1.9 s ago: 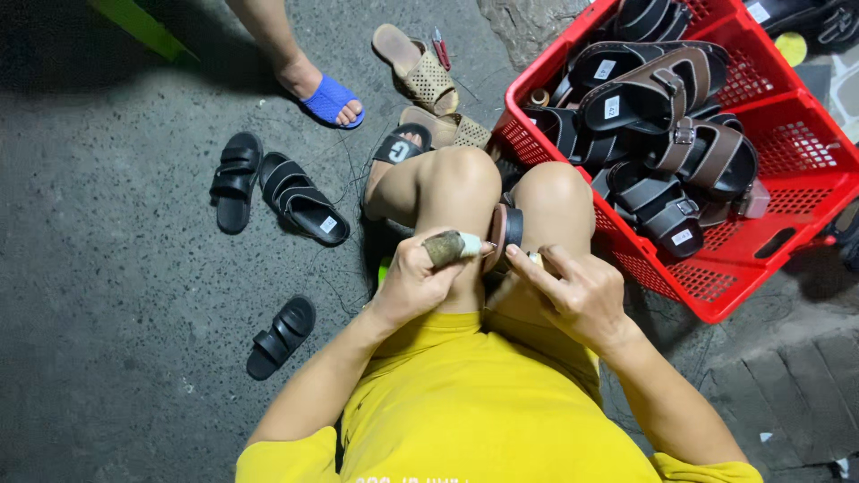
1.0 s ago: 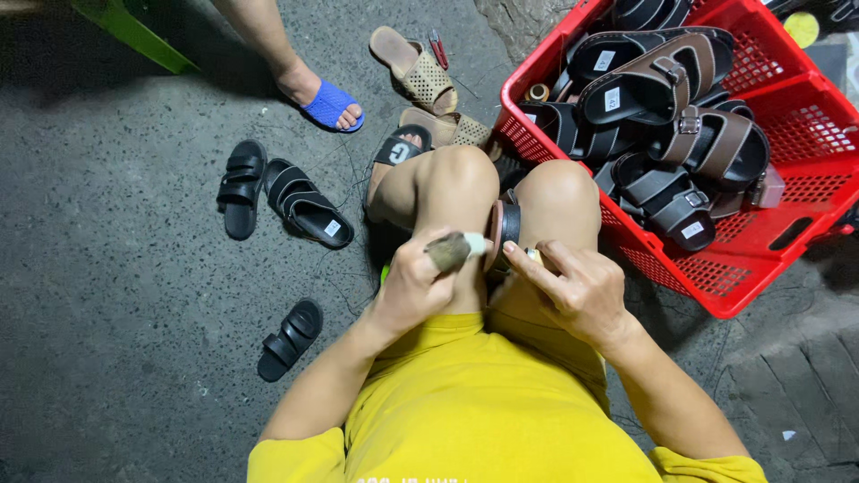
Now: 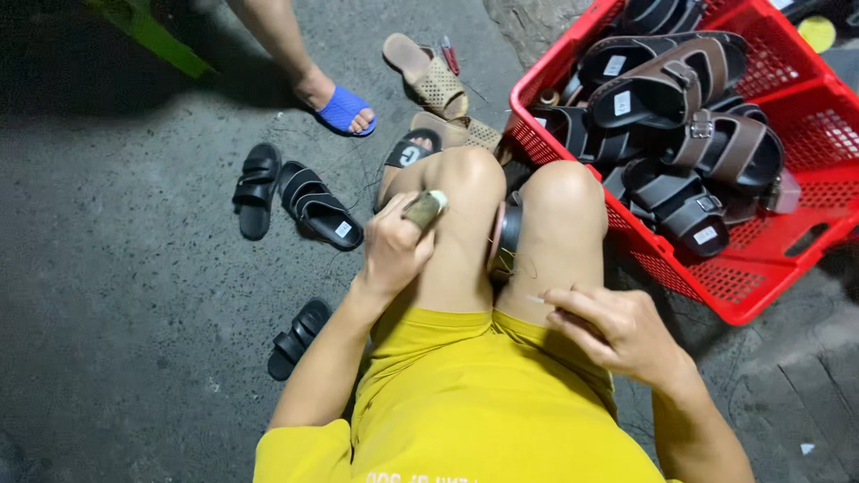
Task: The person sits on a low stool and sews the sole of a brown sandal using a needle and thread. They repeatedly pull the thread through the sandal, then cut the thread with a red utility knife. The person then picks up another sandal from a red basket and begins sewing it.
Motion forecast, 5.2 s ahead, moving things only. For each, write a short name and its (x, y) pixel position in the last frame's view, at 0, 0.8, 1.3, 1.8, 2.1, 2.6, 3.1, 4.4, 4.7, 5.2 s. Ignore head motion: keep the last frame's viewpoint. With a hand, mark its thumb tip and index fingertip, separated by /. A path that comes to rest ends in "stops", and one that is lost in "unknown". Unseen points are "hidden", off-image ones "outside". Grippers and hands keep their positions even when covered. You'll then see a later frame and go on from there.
brown sandal with black sole: (506, 236) (506, 236) (506, 236) (506, 236) (506, 236) (506, 236) (520, 240) (529, 230) stops
wooden-handled sewing awl: (553, 306) (546, 267) (587, 273) (557, 288) (571, 291) (576, 270) (567, 254) (565, 254) (628, 281) (589, 267)
thin brown sewing thread: (507, 262) (504, 261) (483, 244) (517, 270) (527, 271) (471, 219) (502, 244) (507, 251) (549, 266) (552, 277)
left hand: (434, 227)/(428, 218) (476, 279)/(463, 275) (448, 255)/(428, 259) (478, 299)/(482, 287) (501, 146)/(501, 175) (455, 156)/(439, 109) (522, 281)/(526, 206) (502, 261)/(506, 242) (491, 239)/(472, 245) (533, 265)/(514, 267)
right hand: (556, 323)/(543, 302) (553, 281)/(543, 266) (552, 282)/(563, 246) (526, 295)/(529, 281) (538, 296)/(539, 290) (561, 283)/(539, 254) (558, 270)/(535, 253) (556, 266)/(532, 249) (633, 308)/(607, 277) (588, 282)/(578, 263)

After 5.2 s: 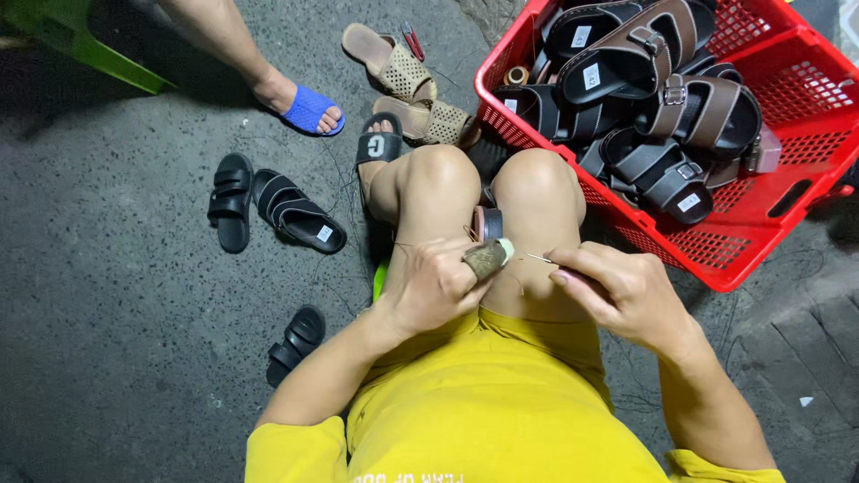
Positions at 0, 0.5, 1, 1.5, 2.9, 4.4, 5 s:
wooden-handled sewing awl: (557, 264) (526, 269) (534, 280) (536, 282) (539, 248) (548, 280) (555, 252)
thin brown sewing thread: (519, 279) (474, 246) (486, 257) (503, 268) (457, 224) (463, 221) (513, 263)
left hand: (499, 269)/(481, 273) (468, 293)/(453, 295) (478, 285)/(450, 296) (436, 256)/(442, 262) (494, 277)/(492, 208) (446, 203)/(420, 207) (497, 258)/(457, 270)
right hand: (557, 280)/(546, 261) (529, 283)/(530, 278) (510, 284)/(508, 270) (528, 283)/(525, 277) (537, 264)/(507, 250) (558, 297)/(531, 275) (559, 269)/(550, 254)

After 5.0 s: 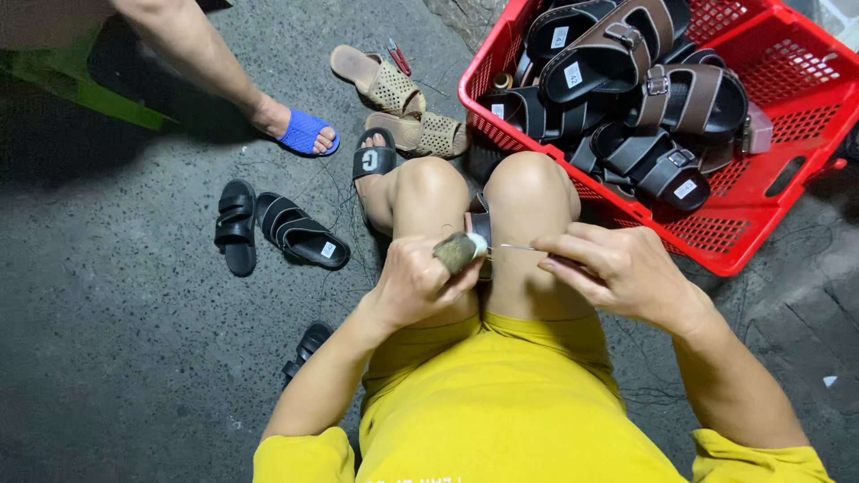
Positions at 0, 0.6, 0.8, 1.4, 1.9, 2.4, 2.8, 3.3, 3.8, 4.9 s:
brown sandal with black sole: (481, 229) (481, 229) (481, 229) (481, 229) (481, 229) (474, 254) (469, 270) (475, 275) (482, 274) (482, 270)
wooden-handled sewing awl: (542, 250) (533, 248) (543, 256) (532, 263) (506, 248) (506, 281) (503, 325) (524, 310) (530, 310) (517, 311)
thin brown sewing thread: (489, 264) (464, 248) (478, 251) (478, 249) (451, 205) (383, 310) (383, 310) (427, 324) (371, 314) (422, 334)
left hand: (486, 260)/(449, 275) (450, 289)/(441, 300) (450, 284)/(443, 296) (437, 263)/(439, 251) (419, 88)/(427, 108) (479, 308)/(456, 240) (479, 331)/(459, 273) (436, 305)/(416, 265) (489, 328)/(478, 264) (466, 323)/(470, 320)
right hand: (548, 265)/(539, 252) (528, 260)/(518, 253) (517, 269)/(512, 246) (515, 259)/(511, 255) (494, 256)/(491, 242) (484, 291)/(483, 255) (488, 338)/(481, 298) (515, 323)/(491, 303) (525, 323)/(502, 309) (516, 318)/(494, 310)

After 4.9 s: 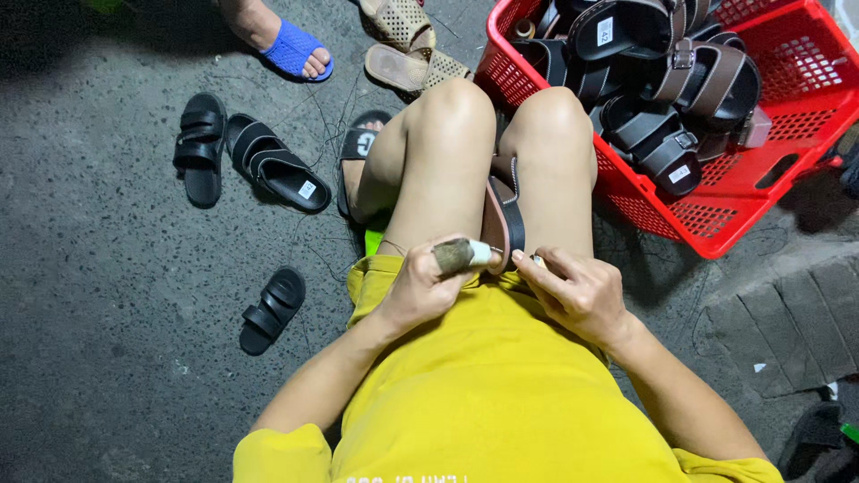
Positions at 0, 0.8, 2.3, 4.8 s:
wooden-handled sewing awl: (537, 262) (560, 304) (514, 275) hidden
thin brown sewing thread: (491, 251) (529, 246) (544, 260) hidden
left hand: (487, 266)/(494, 263) (452, 229)/(428, 240) (497, 252)/(484, 256) unknown
right hand: (534, 270)/(513, 259) (557, 311)/(540, 296) (507, 270)/(509, 257) (657, 114)/(681, 96)

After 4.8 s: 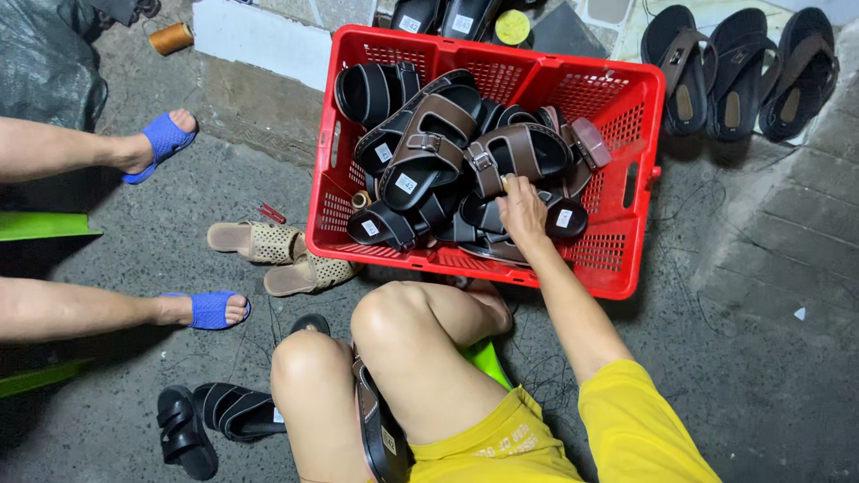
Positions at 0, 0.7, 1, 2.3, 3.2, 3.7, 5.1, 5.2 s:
wooden-handled sewing awl: hidden (503, 207) (503, 207) (503, 207) (503, 207) (503, 207) (489, 204) (484, 207)
small red thread cutter: (654, 176) (653, 172) (650, 208) (393, 482) (514, 334) (636, 279) (639, 265) (639, 265)
right hand: (501, 200)/(508, 178) (650, 179)/(657, 165) (652, 195)/(669, 192) outside (519, 357)/(520, 331) (626, 277)/(636, 278) (496, 214)/(501, 196) (489, 213)/(493, 199)

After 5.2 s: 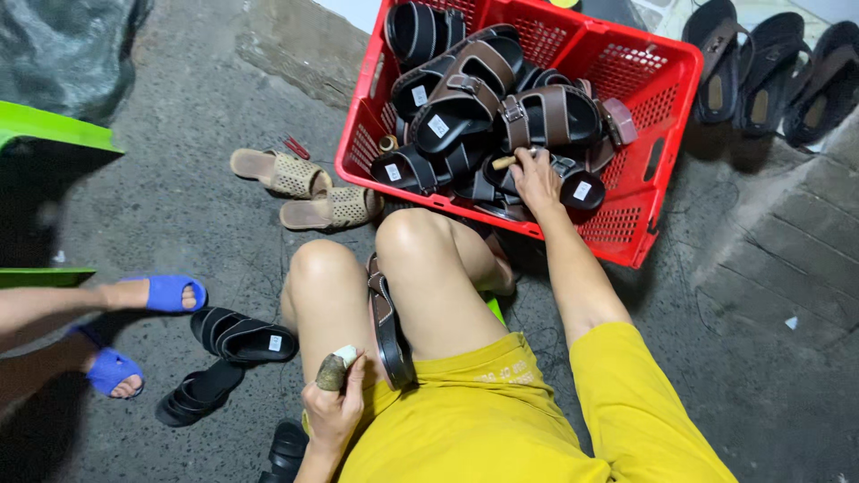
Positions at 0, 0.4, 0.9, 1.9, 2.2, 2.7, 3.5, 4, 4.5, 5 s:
brown sandal with black sole: (389, 333) (389, 333) (389, 333) (378, 323) (376, 323) (375, 336) (347, 354) (347, 354) (347, 354) (374, 339)
wooden-handled sewing awl: (507, 161) (504, 165) (516, 214) (430, 354) (427, 355) (426, 362) (369, 398) (381, 390) (411, 368) (548, 295)
thin brown sewing thread: hidden hidden hidden hidden hidden hidden (336, 410) (365, 398) (369, 381) (450, 330)
left hand: (362, 362)/(354, 352) (362, 357)/(355, 348) (341, 363)/(340, 350) (390, 379)/(363, 335) (390, 382)/(363, 338) (389, 380)/(368, 344) (345, 427)/(334, 428) (358, 412)/(355, 404) (370, 387)/(368, 386) (384, 367)/(375, 359)
right hand: (512, 166)/(518, 154) (504, 163)/(513, 160) (510, 212)/(511, 197) (425, 367)/(395, 362) (425, 365)/(396, 361) (428, 366)/(400, 370) (359, 396)/(350, 395) (370, 391)/(365, 390) (414, 375)/(393, 372) (558, 335)/(500, 304)

